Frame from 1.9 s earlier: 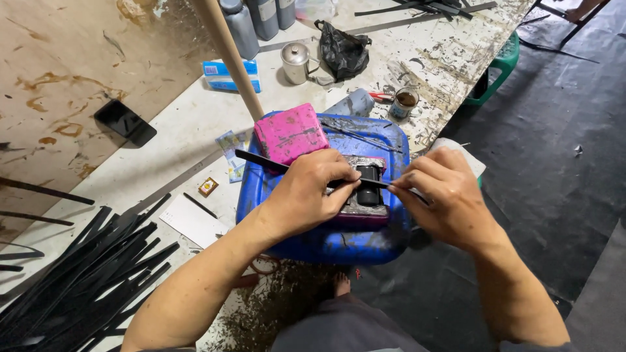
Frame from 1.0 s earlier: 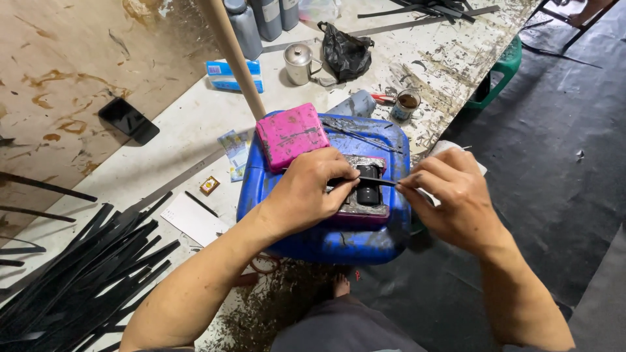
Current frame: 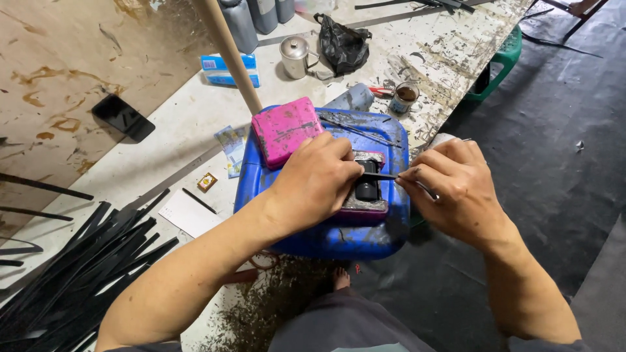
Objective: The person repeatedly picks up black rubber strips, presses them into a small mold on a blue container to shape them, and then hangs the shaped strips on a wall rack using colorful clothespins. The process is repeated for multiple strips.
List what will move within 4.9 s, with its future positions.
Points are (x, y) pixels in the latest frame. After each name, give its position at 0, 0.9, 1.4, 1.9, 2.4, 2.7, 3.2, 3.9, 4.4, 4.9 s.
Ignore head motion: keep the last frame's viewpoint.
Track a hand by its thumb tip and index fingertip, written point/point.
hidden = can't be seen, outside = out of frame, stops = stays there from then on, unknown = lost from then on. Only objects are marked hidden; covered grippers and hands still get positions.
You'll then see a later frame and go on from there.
black rubber strip: (381, 177) (407, 174) (412, 171) (411, 174) (436, 184) (434, 200) (426, 229) outside outside outside
left hand: (355, 175)/(354, 178) (377, 166)/(371, 173) (386, 166)/(386, 170) (381, 169)/(385, 172) (409, 174)/(407, 172) (441, 230)/(426, 217) (438, 240)/(426, 260) outside outside outside
right hand: (401, 177)/(408, 182) (434, 173)/(459, 187) (432, 173)/(458, 193) (432, 175)/(454, 196) (462, 197)/(477, 222) (449, 223)/(457, 224) (450, 243)/(450, 249) (416, 346)/(387, 342) outside outside

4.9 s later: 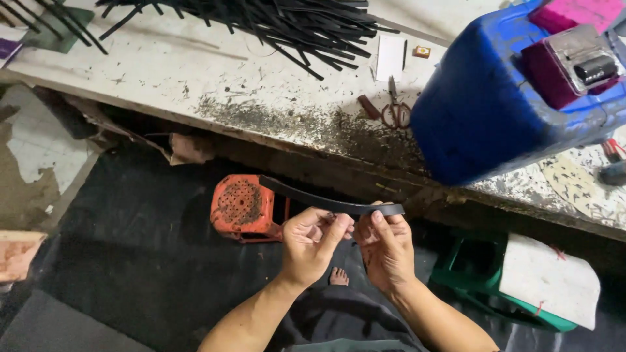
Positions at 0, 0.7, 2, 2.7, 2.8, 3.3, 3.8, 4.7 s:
black rubber strip: (340, 207) (269, 226) (231, 241) (220, 243) (217, 244) (210, 245) (197, 245) (190, 245)
left hand: (345, 220)/(347, 222) (272, 233)/(275, 237) (215, 253)/(227, 260) (198, 257)/(208, 271) (205, 257)/(213, 267) (200, 256)/(205, 275) (176, 263)/(179, 279) (165, 267)/(179, 279)
right hand: (373, 214)/(373, 223) (332, 217)/(331, 218) (281, 227)/(281, 226) (269, 229)/(272, 236) (254, 235)/(256, 240) (241, 235)/(241, 233) (233, 226)/(237, 236) (207, 236)/(212, 245)

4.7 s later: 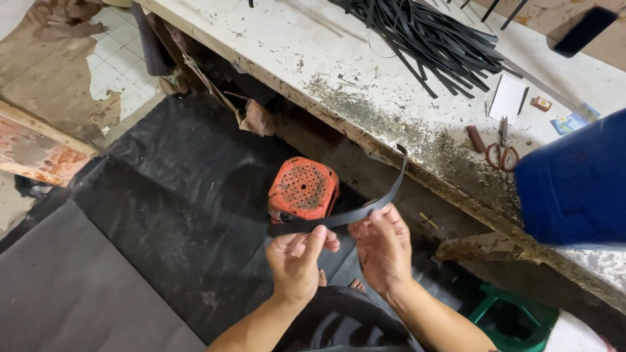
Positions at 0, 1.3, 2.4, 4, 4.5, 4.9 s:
black rubber strip: (352, 215) (336, 188) (318, 118) outside outside hidden
left hand: (323, 228)/(329, 244) (309, 224)/(314, 235) (305, 140)/(302, 160) (251, 39)/(240, 15) outside outside
right hand: (373, 212)/(374, 223) (382, 183)/(384, 191) (345, 114)/(363, 101) outside unknown

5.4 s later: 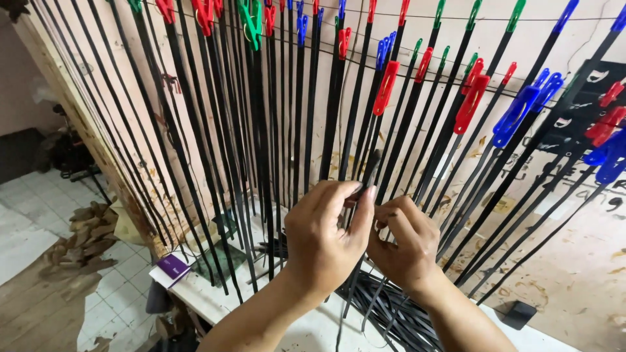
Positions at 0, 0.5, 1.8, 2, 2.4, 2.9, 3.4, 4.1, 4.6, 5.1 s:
black rubber strip: (356, 259) (328, 225) (340, 212) (341, 210) (337, 206) (306, 207) (281, 214) (269, 178) stops
large red clothespin: (385, 88) (385, 88) (380, 67) (379, 68) (377, 70) (351, 61) (317, 49) (298, 43) stops
left hand: (370, 191)/(360, 188) (347, 158)/(345, 152) (367, 124)/(368, 128) (368, 122)/(369, 124) (365, 123)/(368, 119) (339, 144)/(334, 117) (317, 149)/(306, 121) (307, 153)/(293, 122) (331, 196)/(299, 153) (329, 180)/(292, 148)
right hand: (374, 211)/(376, 219) (387, 113)/(381, 76) (369, 51)/(370, 43) (370, 56)/(369, 47) (367, 59)/(369, 47) (338, 47)/(348, 42) (302, 34)/(315, 39) (311, 50)/(319, 11) (310, 228)/(315, 223) (342, 132)/(336, 123)

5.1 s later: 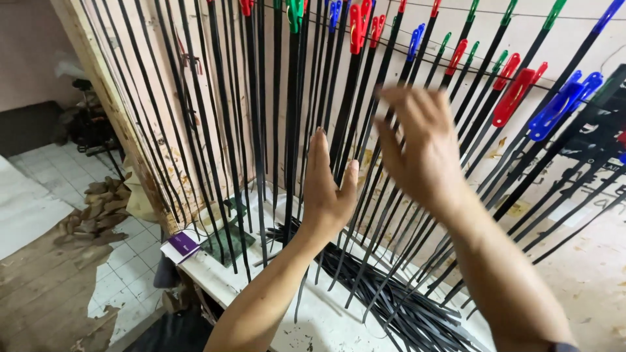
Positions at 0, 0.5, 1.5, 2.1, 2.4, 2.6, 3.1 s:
left hand: (358, 164)/(323, 132) (345, 148)/(316, 123) (344, 179)/(311, 139) (353, 216)/(312, 184) (359, 238)/(319, 206) (360, 248)/(324, 215) (370, 269)/(336, 235)
right hand: (380, 116)/(374, 107) (367, 44)/(359, 35) (332, 209)/(335, 206) (348, 254)/(349, 239) (351, 279)/(357, 276) (354, 285)/(359, 272) (362, 305)/(364, 295)

